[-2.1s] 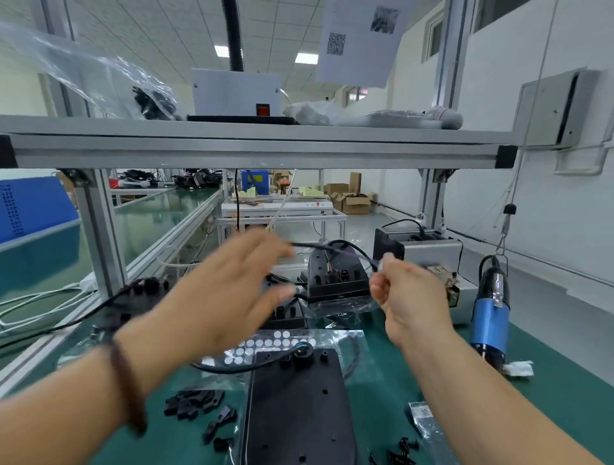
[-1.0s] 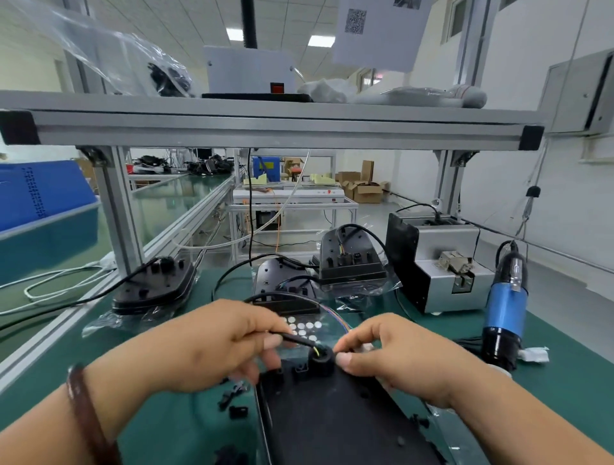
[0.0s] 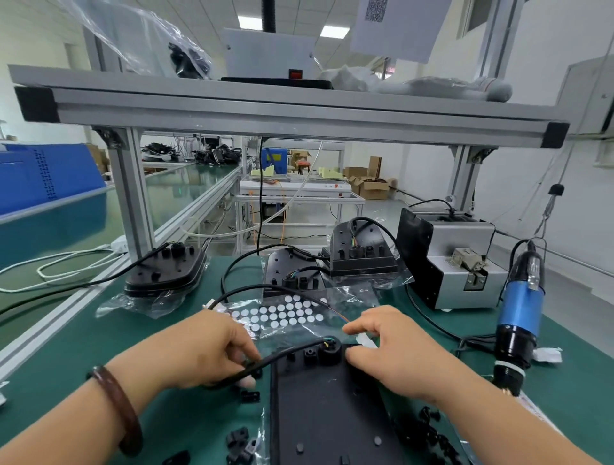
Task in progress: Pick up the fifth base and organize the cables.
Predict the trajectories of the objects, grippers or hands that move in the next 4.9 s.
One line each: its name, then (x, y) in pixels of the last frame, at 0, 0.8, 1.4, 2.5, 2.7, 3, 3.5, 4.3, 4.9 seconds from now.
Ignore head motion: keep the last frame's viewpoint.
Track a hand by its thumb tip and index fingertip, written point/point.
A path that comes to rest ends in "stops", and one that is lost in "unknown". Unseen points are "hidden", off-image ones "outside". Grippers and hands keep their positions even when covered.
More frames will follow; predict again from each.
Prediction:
black cable with white connector: (228, 293) (245, 287) (245, 287) (217, 300) stops
small black cable clip: (248, 380) (263, 313) (258, 306) (298, 322) (307, 321) (310, 333) (307, 337) (306, 340) (310, 345)
left hand: (262, 384)/(264, 369) (267, 318)/(270, 313) (239, 303)/(254, 305) (294, 322)/(299, 334) (306, 336)/(312, 335) (301, 339)/(309, 339) (302, 332)/(307, 326) (315, 346)/(311, 337) (314, 349)/(309, 347)
right hand: (344, 346)/(335, 323) (277, 321)/(261, 299) (258, 318)/(261, 308) (293, 314)/(295, 314) (303, 314)/(304, 312) (303, 324)/(310, 328) (304, 328)/(308, 332) (303, 333)/(312, 343) (390, 414)/(391, 410)

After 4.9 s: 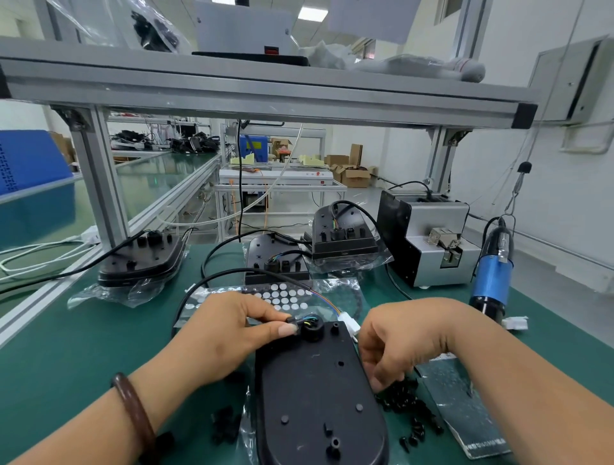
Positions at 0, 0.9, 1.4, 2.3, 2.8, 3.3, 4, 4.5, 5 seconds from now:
black cable with white connector: (196, 287) (194, 288) (189, 289) (192, 287) (193, 287) (189, 291) (187, 289) (180, 295) (183, 296)
small black screw: hidden (309, 293) (291, 311) (294, 318) (291, 319) (289, 326) (290, 323) (293, 325) (295, 326)
left hand: (297, 327)/(292, 326) (309, 335)/(305, 301) (295, 326)/(293, 311) (293, 322)/(300, 304) (283, 318)/(299, 316) (281, 318)/(298, 316) (282, 321)/(296, 318) (282, 317)/(297, 307) (301, 337)/(293, 325)
right hand: (371, 384)/(372, 380) (310, 290)/(312, 297) (292, 305)/(294, 311) (298, 323)/(294, 316) (296, 315)/(292, 318) (296, 325)/(295, 332) (311, 335)/(302, 337) (297, 332)/(303, 335) (305, 326)/(296, 327)

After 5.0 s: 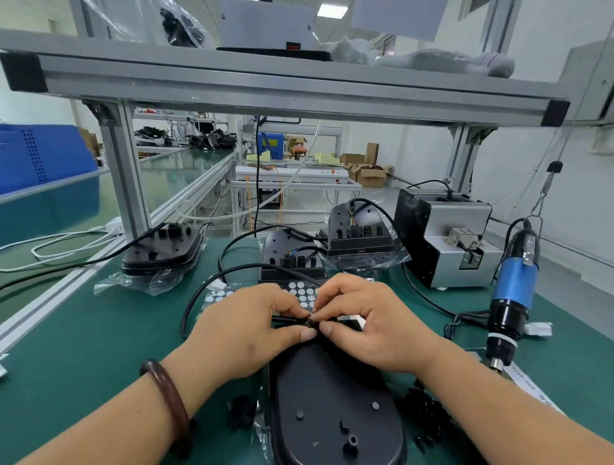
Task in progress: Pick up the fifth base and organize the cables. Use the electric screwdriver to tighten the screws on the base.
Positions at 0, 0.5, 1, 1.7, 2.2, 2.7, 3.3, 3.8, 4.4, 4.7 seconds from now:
blue and black electric screwdriver: (514, 283) (514, 283) (514, 283) (531, 257) (381, 181) (364, 193) (325, 198) (328, 197) (321, 205) (324, 203)
left hand: (317, 330)/(309, 319) (317, 329)/(302, 322) (318, 330)/(307, 325) (318, 330)/(305, 321) (316, 329)/(304, 322) (317, 328)/(304, 320) (319, 330)/(306, 325) (319, 331)/(305, 326) (318, 330)/(303, 316) (317, 329)/(307, 304)
right hand: (321, 320)/(312, 321) (338, 290)/(330, 293) (506, 251)/(499, 282) (555, 213)/(516, 242) (420, 136)/(362, 170) (399, 154)/(339, 185) (368, 148)/(290, 190) (368, 150)/(289, 186) (361, 154)/(285, 199) (369, 153)/(289, 197)

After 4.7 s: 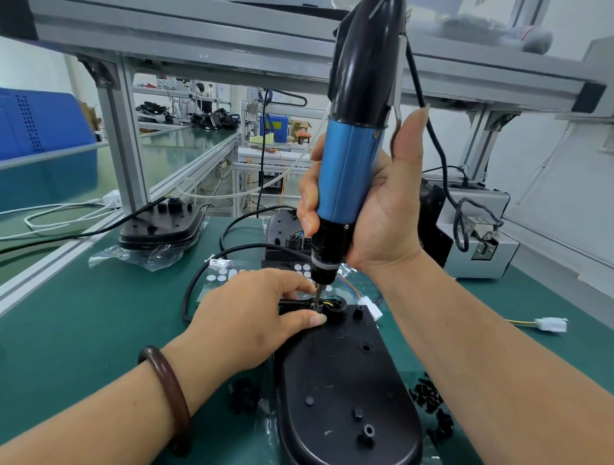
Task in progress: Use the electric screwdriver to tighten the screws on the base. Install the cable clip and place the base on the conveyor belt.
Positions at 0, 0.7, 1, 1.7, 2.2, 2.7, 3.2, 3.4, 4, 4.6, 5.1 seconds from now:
black oval plastic base: (343, 379) (343, 379) (317, 380) (327, 380) (339, 363) (332, 364) stops
black cable with white connector: (202, 268) (200, 268) (203, 270) (197, 264) (185, 258) (202, 270) (202, 271) (203, 272) (250, 304) stops
blue and black electric screwdriver: (347, 173) (350, 176) (341, 175) (368, 166) (450, 112) (483, 251) (493, 273) (491, 271) (519, 291) (526, 276) (526, 276)
clear sheet of round adhesive pads: (288, 275) (288, 275) (288, 275) (288, 275) (288, 275) (288, 275) (288, 275) (288, 275) (288, 275) (285, 266) (294, 255)
left hand: (327, 313)/(316, 287) (327, 314)/(315, 296) (326, 312)/(317, 292) (329, 304)/(317, 272) (328, 298)/(317, 269) (326, 306)/(322, 288) (325, 306)/(312, 283) (324, 304)/(310, 293) (258, 235)/(266, 220) (283, 267)/(279, 236) (300, 254)/(290, 241)
right hand: (402, 118)/(308, 165) (393, 120)/(307, 170) (390, 123)/(301, 171) (420, 120)/(339, 159) (494, 47)/(412, 117) (499, 200)/(457, 240) (463, 230)/(465, 245) (468, 230)/(469, 249) (485, 225)/(506, 235) (310, 250)/(302, 246) (306, 243)/(312, 250)

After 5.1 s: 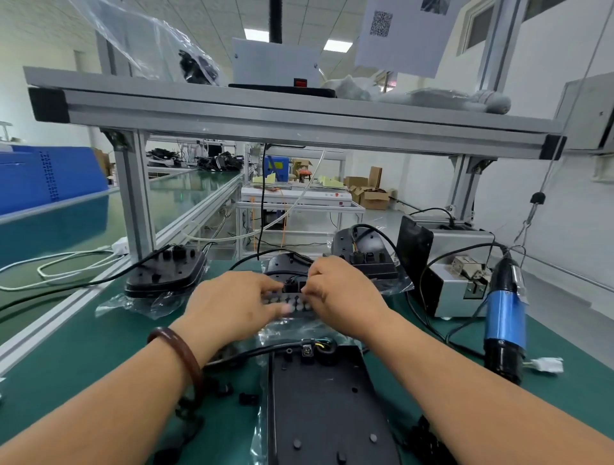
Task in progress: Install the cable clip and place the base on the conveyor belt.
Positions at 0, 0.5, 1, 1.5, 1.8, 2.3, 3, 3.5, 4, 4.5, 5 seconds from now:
clear sheet of round adhesive pads: (285, 305) (291, 311) (292, 315) (293, 317) (293, 319) (289, 321) (289, 320) (262, 325) (265, 351) stops
left hand: (294, 300)/(286, 286) (303, 298)/(296, 304) (296, 292)/(288, 285) (293, 292)/(285, 280) (288, 294)/(282, 282) (279, 298)/(280, 283) (279, 296)/(281, 297) (292, 314)/(319, 302) (321, 338)/(333, 332) (313, 362)/(322, 360) (331, 379)/(340, 380)
right hand: (300, 289)/(307, 294) (315, 296)/(325, 305) (293, 300)/(293, 294) (294, 311)/(298, 309) (292, 310)/(300, 306) (289, 309)/(298, 302) (297, 289)/(302, 298) (320, 299)/(330, 310) (354, 378)/(369, 386) (352, 375)/(364, 388) (354, 373)/(358, 390)

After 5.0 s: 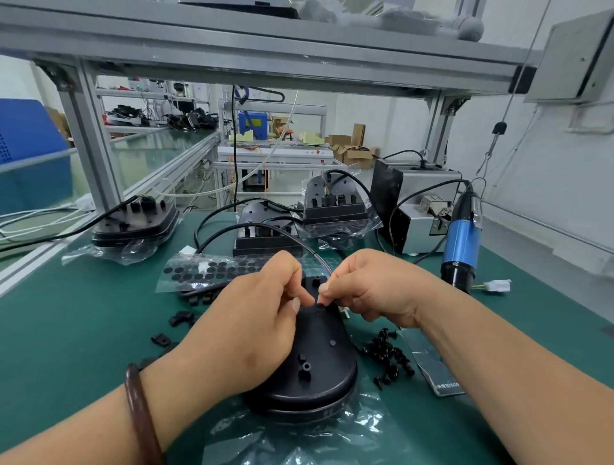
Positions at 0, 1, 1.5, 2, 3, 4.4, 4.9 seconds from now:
black oval plastic base: (299, 343) (299, 343) (299, 343) (299, 343) (299, 343) (278, 279) (99, 266)
black cable with white connector: (207, 242) (207, 242) (207, 236) (162, 152) (362, 382) (190, 274) outside
clear sheet of round adhesive pads: (225, 273) (225, 273) (225, 273) (224, 245) (234, 274) (234, 274) hidden
left hand: (295, 299)/(300, 294) (310, 304)/(303, 317) (175, 221)/(186, 206) (193, 203)/(198, 188) (312, 400)/(324, 380) (254, 282)/(233, 236) outside
right hand: (320, 297)/(323, 311) (346, 257)/(352, 271) (304, 245)/(316, 244) (279, 188)/(276, 185) (313, 260)/(302, 240) (317, 241)/(297, 233) (126, 219)/(99, 208)

